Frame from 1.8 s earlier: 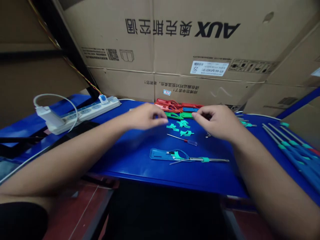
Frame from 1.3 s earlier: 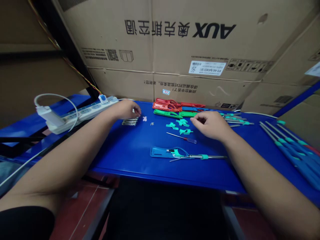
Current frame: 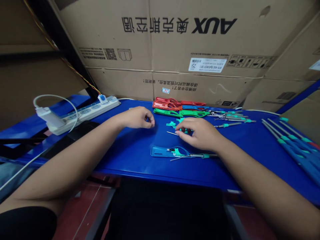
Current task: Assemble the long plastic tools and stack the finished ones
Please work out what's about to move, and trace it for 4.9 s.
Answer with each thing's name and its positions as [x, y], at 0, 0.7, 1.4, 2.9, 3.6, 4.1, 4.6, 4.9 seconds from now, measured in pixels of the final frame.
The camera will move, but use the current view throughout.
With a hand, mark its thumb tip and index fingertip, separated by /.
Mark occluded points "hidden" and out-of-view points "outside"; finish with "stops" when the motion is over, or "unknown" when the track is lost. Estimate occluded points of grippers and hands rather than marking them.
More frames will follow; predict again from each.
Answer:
clear gas cartridge: hidden [134, 124] [169, 125] [166, 126] [167, 122] [166, 122] [166, 125] [165, 126]
small pale pink plastic lever: [151, 123] [161, 123] [173, 123] [168, 126] [171, 119] [169, 121] [168, 124] [168, 125]
left hand: [152, 125]/[153, 126] [130, 125]/[132, 124] [170, 129]/[174, 130] [167, 130]/[170, 131] [167, 126]/[173, 122] [166, 124]/[173, 122] [164, 125]/[173, 124] [164, 126]/[173, 126]
right hand: [178, 132]/[176, 132] [154, 132]/[154, 135] [177, 126]/[176, 128] [171, 125]/[171, 125] [174, 118]/[173, 120] [174, 122]/[171, 124] [173, 124]/[171, 126] [171, 125]/[170, 128]

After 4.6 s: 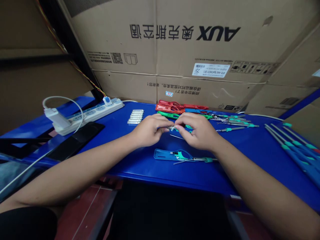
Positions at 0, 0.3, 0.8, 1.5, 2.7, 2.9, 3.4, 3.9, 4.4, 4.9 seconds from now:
blue long-neck lighter body with metal tube: [189, 158] [189, 158] [189, 158] [189, 158] [189, 158] [189, 158] [189, 158] [189, 158] [189, 158] [177, 157]
clear gas cartridge: [170, 128] [170, 129] [170, 130] [171, 132] [173, 134] [172, 136] [170, 137] [169, 137] [163, 151] [161, 155]
small pale pink plastic lever: [173, 127] [172, 128] [172, 130] [173, 131] [175, 133] [174, 135] [173, 136] [172, 137] hidden hidden
left hand: [169, 128]/[177, 127] [168, 129]/[177, 129] [169, 132]/[175, 132] [170, 134]/[176, 132] [174, 137]/[179, 136] [172, 138]/[178, 137] [170, 139]/[176, 140] [171, 140]/[175, 139] [162, 140]/[162, 142] [166, 150]/[165, 150]
right hand: [177, 127]/[176, 130] [176, 128]/[174, 131] [176, 129]/[173, 132] [175, 130]/[174, 134] [180, 134]/[180, 139] [179, 136]/[178, 141] [176, 138]/[175, 143] [177, 136]/[175, 138] [175, 148]/[174, 151] [173, 152]/[172, 155]

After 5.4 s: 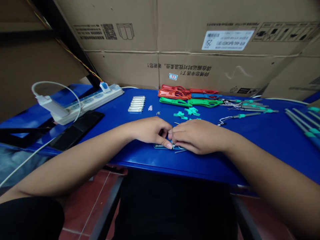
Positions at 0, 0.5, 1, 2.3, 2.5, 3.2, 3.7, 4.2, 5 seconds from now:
blue long-neck lighter body with metal tube: [177, 147] [177, 145] [178, 146] [178, 146] [190, 144] [190, 144] [190, 145] [190, 144] [193, 144]
left hand: [172, 149]/[169, 142] [173, 148]/[171, 140] [173, 150]/[171, 143] [175, 149]/[170, 144] [174, 149]/[171, 143] [173, 148]/[181, 146] [173, 148]/[182, 148] [173, 147]/[181, 147] [173, 141]/[177, 138]
right hand: [176, 144]/[175, 145] [183, 152]/[181, 150] [185, 145]/[184, 148] [182, 145]/[180, 148] [196, 144]/[189, 140] [201, 154]/[192, 152] [201, 153]/[193, 151] [198, 153]/[192, 148] [200, 148]/[191, 140]

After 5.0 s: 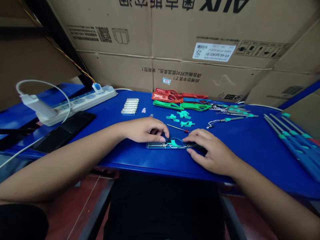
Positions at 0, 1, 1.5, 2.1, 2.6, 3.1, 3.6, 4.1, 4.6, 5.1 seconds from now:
blue long-neck lighter body with metal tube: [183, 145] [179, 145] [184, 146] [184, 146] [184, 146] [184, 146] [176, 144] [176, 143] [174, 143] [185, 145]
blue plastic handle cover: [191, 100] [191, 100] [191, 100] [191, 100] [189, 100] [174, 122] [167, 142] [167, 142] [166, 142] [175, 143]
left hand: [165, 142]/[169, 140] [162, 145]/[166, 141] [172, 112]/[168, 114] [158, 104]/[156, 106] [162, 101]/[161, 100] [170, 129]/[162, 126] [167, 130]/[161, 132] [164, 140]/[164, 139] [162, 143]/[164, 141] [175, 148]/[175, 137]
right hand: [189, 150]/[182, 142] [181, 148]/[175, 131] [208, 108]/[205, 109] [208, 103]/[204, 100] [207, 96]/[204, 98] [177, 127]/[172, 117] [173, 150]/[168, 141] [173, 148]/[167, 139] [171, 149]/[167, 140] [201, 151]/[200, 147]

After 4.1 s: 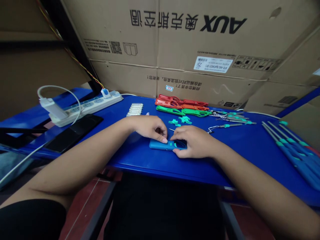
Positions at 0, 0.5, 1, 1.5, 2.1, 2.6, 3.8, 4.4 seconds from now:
blue long-neck lighter body with metal tube: [178, 147] [176, 146] [186, 148] [185, 133] [180, 137] [182, 130] [177, 114] [171, 112]
blue plastic handle cover: [169, 145] [168, 145] [178, 146] [180, 135] [178, 139] [180, 129] [172, 131] [180, 126]
left hand: [166, 144]/[166, 142] [164, 146]/[166, 144] [177, 151]/[176, 140] [178, 140]/[178, 132] [175, 136]/[174, 138] [178, 133]/[171, 129] [177, 112]/[172, 118] [173, 107]/[173, 111]
right hand: [175, 151]/[169, 142] [173, 152]/[169, 143] [201, 155]/[200, 151] [194, 133]/[194, 133] [180, 141]/[180, 140] [183, 135]/[182, 131] [185, 124]/[186, 123] [176, 135]/[181, 138]

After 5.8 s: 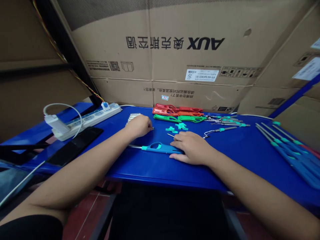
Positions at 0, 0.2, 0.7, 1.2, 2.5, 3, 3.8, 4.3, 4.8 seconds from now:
blue long-neck lighter body with metal tube: [151, 148] [153, 148] [153, 148] [173, 151] [170, 151] stops
blue plastic handle cover: [163, 149] [165, 149] [165, 149] [178, 151] [174, 152] stops
tiny screw: hidden [152, 129] [175, 132] [184, 128] [177, 151] stops
small screwdriver with clear and red handle: [171, 136] [171, 136] [171, 136] [171, 136] [171, 136] [171, 136] [171, 136] [171, 136] [187, 140]
left hand: [150, 128]/[151, 131] [149, 128]/[149, 131] [178, 134]/[175, 136] [182, 150]/[180, 140] [177, 162]/[180, 153] stops
right hand: [170, 158]/[171, 147] [172, 153]/[171, 142] [176, 136]/[175, 132] [186, 129]/[183, 129] [179, 151]/[177, 153] [184, 154]/[179, 153] [183, 157]/[177, 156] [183, 158]/[178, 157] [197, 141]/[197, 141]

